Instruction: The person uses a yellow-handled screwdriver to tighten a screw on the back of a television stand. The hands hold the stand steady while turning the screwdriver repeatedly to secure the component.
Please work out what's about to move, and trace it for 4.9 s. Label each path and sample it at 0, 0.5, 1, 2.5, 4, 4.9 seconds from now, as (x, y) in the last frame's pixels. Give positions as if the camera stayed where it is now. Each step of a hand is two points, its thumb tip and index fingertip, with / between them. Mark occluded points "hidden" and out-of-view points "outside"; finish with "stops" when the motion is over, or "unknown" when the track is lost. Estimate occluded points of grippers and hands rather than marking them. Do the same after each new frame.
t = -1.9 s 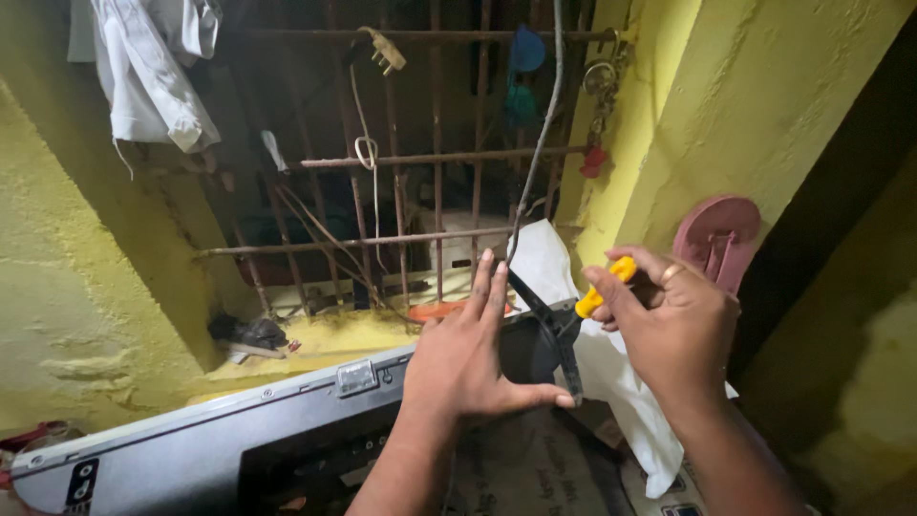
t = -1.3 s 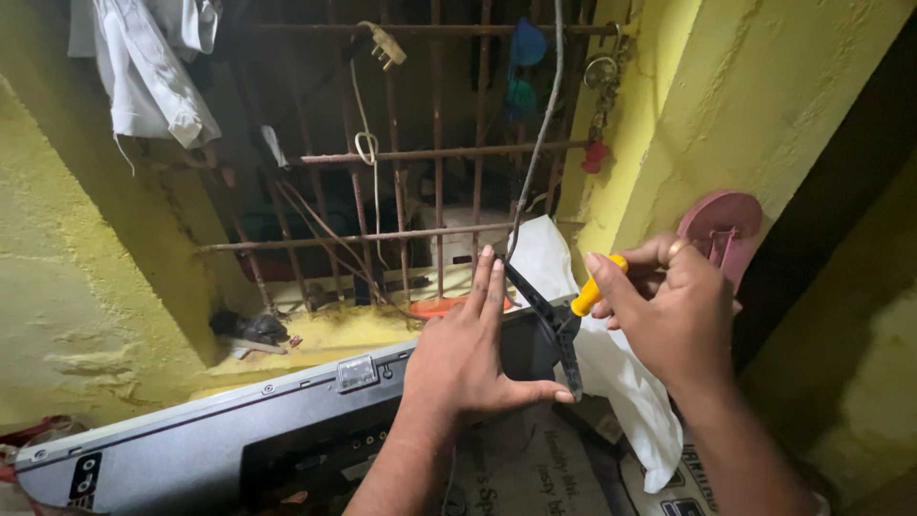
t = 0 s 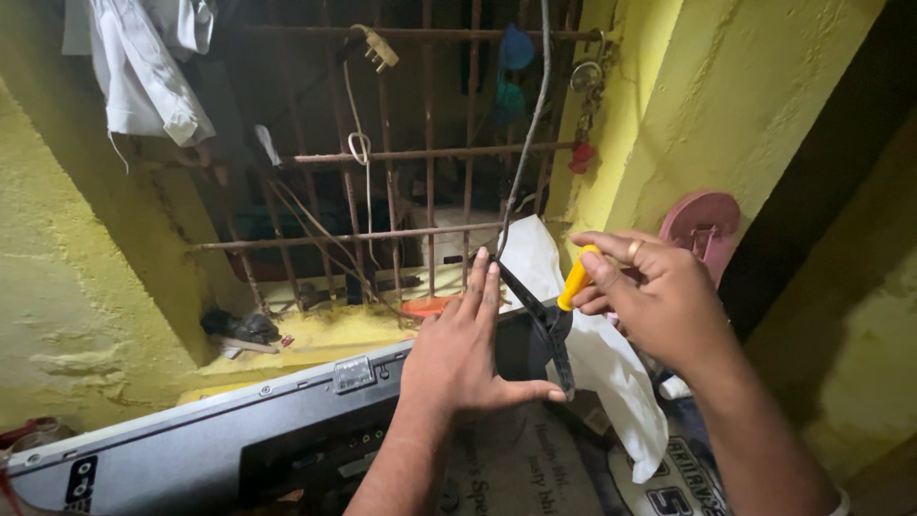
right hand: (588, 258)/(573, 242) (570, 248)/(598, 261) (584, 240)/(577, 241) (600, 254)/(586, 238) (579, 244)/(587, 237) (597, 248)/(588, 235)

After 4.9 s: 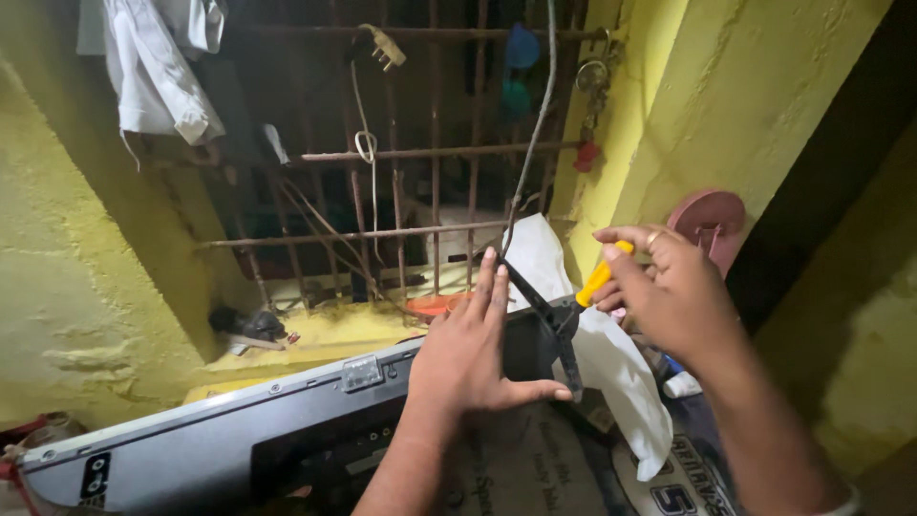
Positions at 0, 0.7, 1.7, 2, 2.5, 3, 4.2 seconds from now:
right hand: (605, 253)/(596, 240) (590, 259)/(599, 252) (591, 267)/(577, 257) (582, 258)/(600, 268) (591, 266)/(582, 254) (568, 260)/(582, 240) (584, 268)/(575, 258)

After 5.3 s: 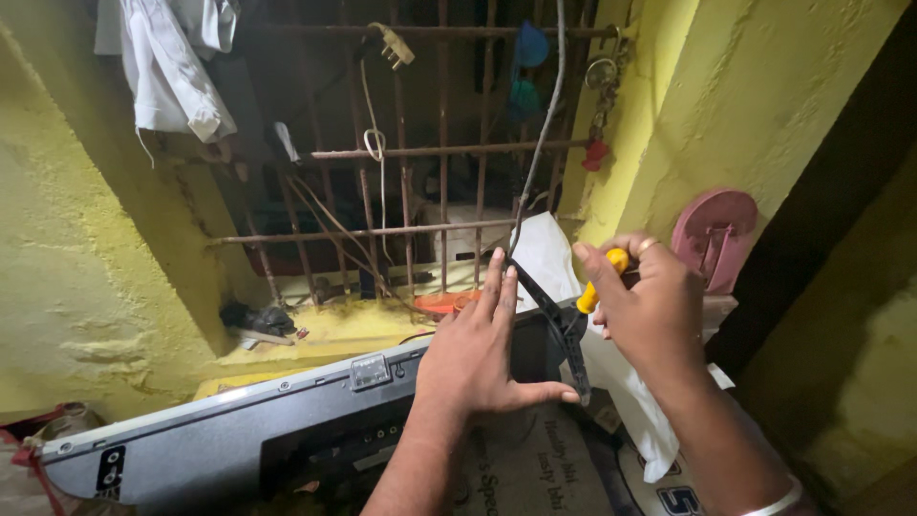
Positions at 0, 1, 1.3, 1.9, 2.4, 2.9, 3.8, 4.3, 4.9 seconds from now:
right hand: (584, 254)/(592, 262) (598, 263)/(590, 231) (583, 263)/(594, 247) (603, 260)/(592, 242) (603, 247)/(620, 239) (585, 265)/(600, 257) (597, 260)/(621, 228) (592, 255)/(586, 234) (616, 256)/(597, 239)

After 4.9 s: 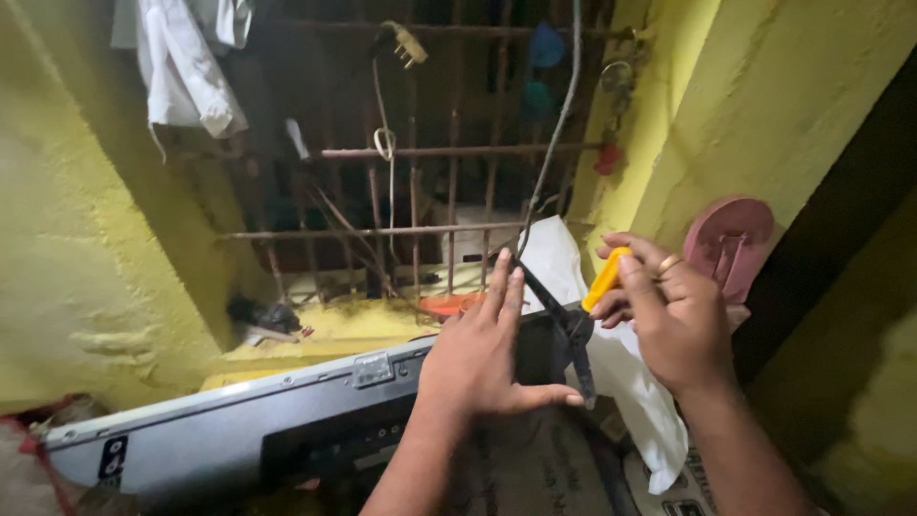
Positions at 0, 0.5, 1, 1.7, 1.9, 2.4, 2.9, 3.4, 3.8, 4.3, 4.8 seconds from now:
right hand: (629, 261)/(609, 243) (603, 257)/(608, 248) (590, 253)/(613, 244) (607, 257)/(640, 261) (607, 258)/(622, 233) (608, 253)/(631, 246) (605, 263)/(614, 241) (594, 271)/(611, 242) (589, 265)/(599, 248) (624, 258)/(602, 233) (614, 256)/(642, 251)

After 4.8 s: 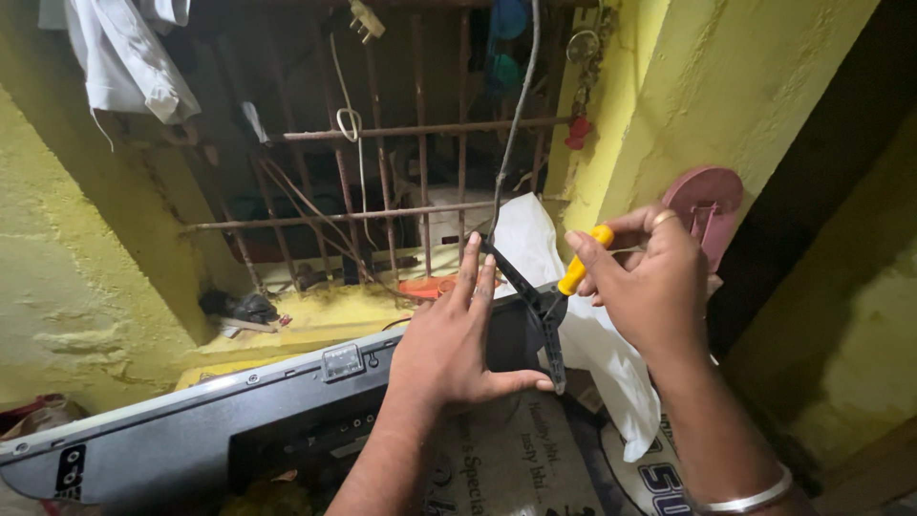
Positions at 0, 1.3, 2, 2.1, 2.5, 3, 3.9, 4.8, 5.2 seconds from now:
yellow-handled screwdriver: (576, 272) (565, 268) (563, 265) (565, 267) (570, 270) (571, 274) (565, 266) (547, 265) (568, 264)
right hand: (579, 237)/(607, 230) (566, 240)/(585, 229) (567, 241)/(573, 223) (563, 238)/(589, 228) (576, 237)/(574, 213) (565, 244)/(595, 236) (575, 241)/(571, 207) (547, 242)/(540, 211) (566, 237)/(592, 222)

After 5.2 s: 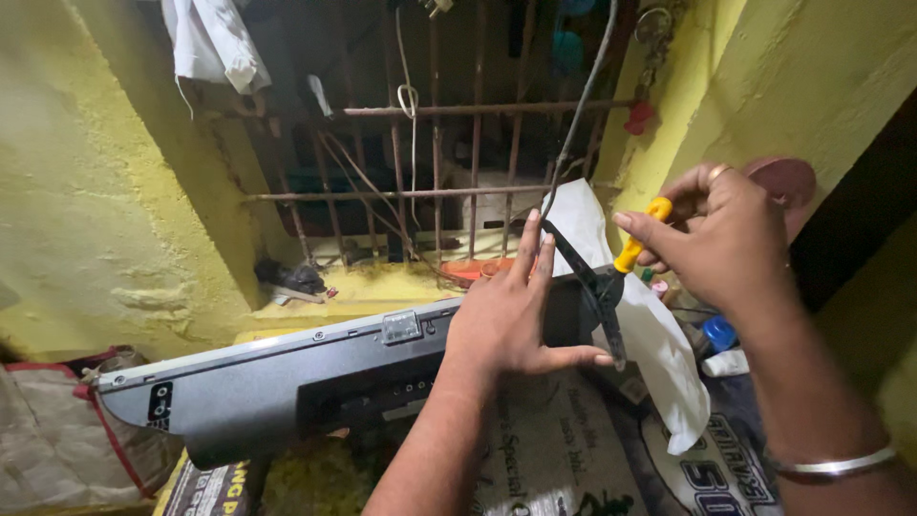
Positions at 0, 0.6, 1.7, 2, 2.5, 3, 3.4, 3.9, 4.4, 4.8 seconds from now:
right hand: (634, 220)/(663, 206) (634, 225)/(668, 215) (656, 216)/(636, 200) (638, 219)/(657, 221) (631, 217)/(612, 204) (612, 220)/(618, 200) (645, 220)/(662, 210) (679, 208)/(661, 186) (644, 214)/(673, 209) (653, 217)/(646, 197)

